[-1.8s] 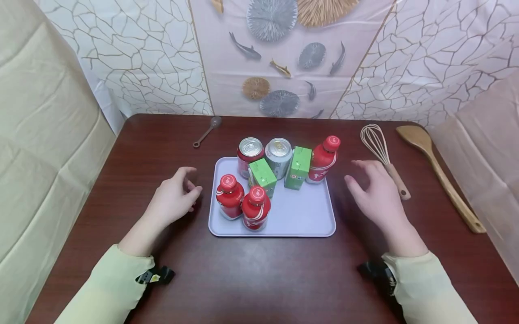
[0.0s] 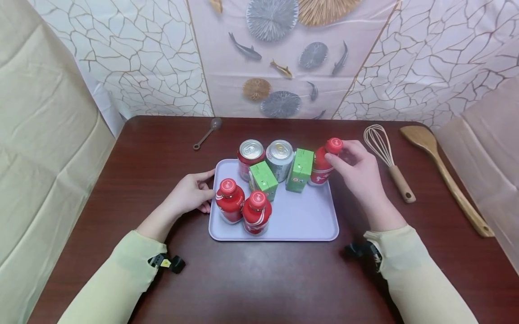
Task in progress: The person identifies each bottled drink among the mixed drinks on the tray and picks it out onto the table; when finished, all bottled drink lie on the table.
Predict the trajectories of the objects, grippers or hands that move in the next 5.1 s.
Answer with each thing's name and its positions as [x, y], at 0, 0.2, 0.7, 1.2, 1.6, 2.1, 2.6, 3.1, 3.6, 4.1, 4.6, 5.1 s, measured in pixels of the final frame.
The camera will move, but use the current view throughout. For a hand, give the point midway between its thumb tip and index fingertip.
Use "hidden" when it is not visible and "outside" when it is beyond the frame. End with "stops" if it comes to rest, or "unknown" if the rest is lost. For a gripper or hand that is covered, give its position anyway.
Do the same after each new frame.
red drink bottle: [325, 162] [325, 162] [324, 162] [324, 162] [324, 161] [324, 161] [324, 161] [324, 161] [324, 161] [334, 156] [347, 155] [350, 155]
left hand: [224, 182] [224, 181] [223, 182] [225, 212] [227, 216] unknown
right hand: [332, 149] [332, 149] [333, 149] [332, 150] [333, 150] [333, 150] [333, 150] [332, 149] [332, 149] [346, 143] [360, 139] [361, 139]

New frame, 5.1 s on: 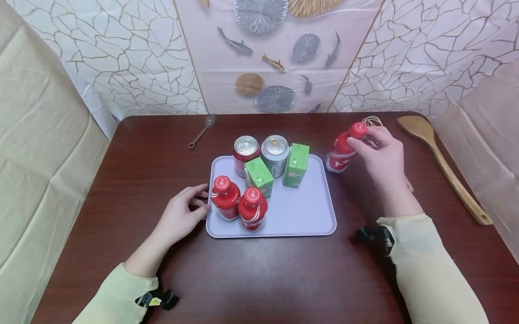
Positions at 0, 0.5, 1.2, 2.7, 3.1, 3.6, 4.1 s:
red drink bottle: [252, 209] [252, 209] [252, 209] [250, 208] [250, 209] [251, 208] [279, 192]
right hand: [356, 132] [356, 133] [370, 125] [254, 201] [251, 201] [256, 198] [290, 180]

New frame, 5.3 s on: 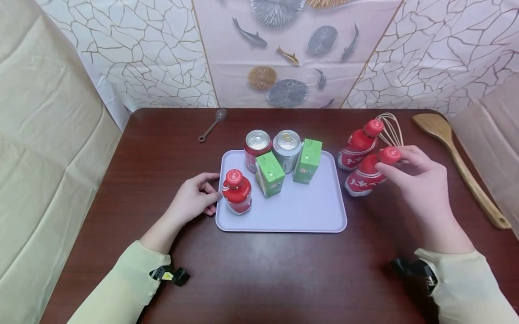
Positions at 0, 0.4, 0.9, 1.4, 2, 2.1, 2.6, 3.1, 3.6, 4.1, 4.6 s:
right hand: [385, 157] [381, 157] [381, 159] [383, 152] [369, 141] [363, 143] [316, 161] [277, 174] [253, 177] [238, 184] [233, 185]

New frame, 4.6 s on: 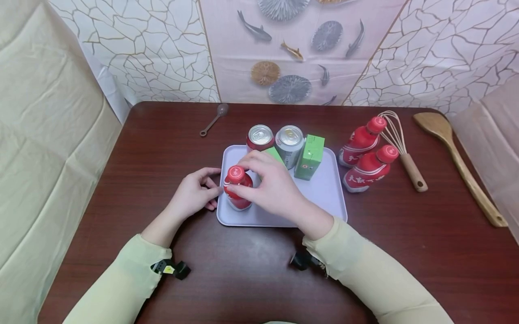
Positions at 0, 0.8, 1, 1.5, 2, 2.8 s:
red drink bottle: [238, 189] [263, 196] [277, 197] [308, 193] [344, 193] [382, 201]
right hand: [236, 180] [263, 188] [278, 187] [315, 184] [358, 181] [397, 189]

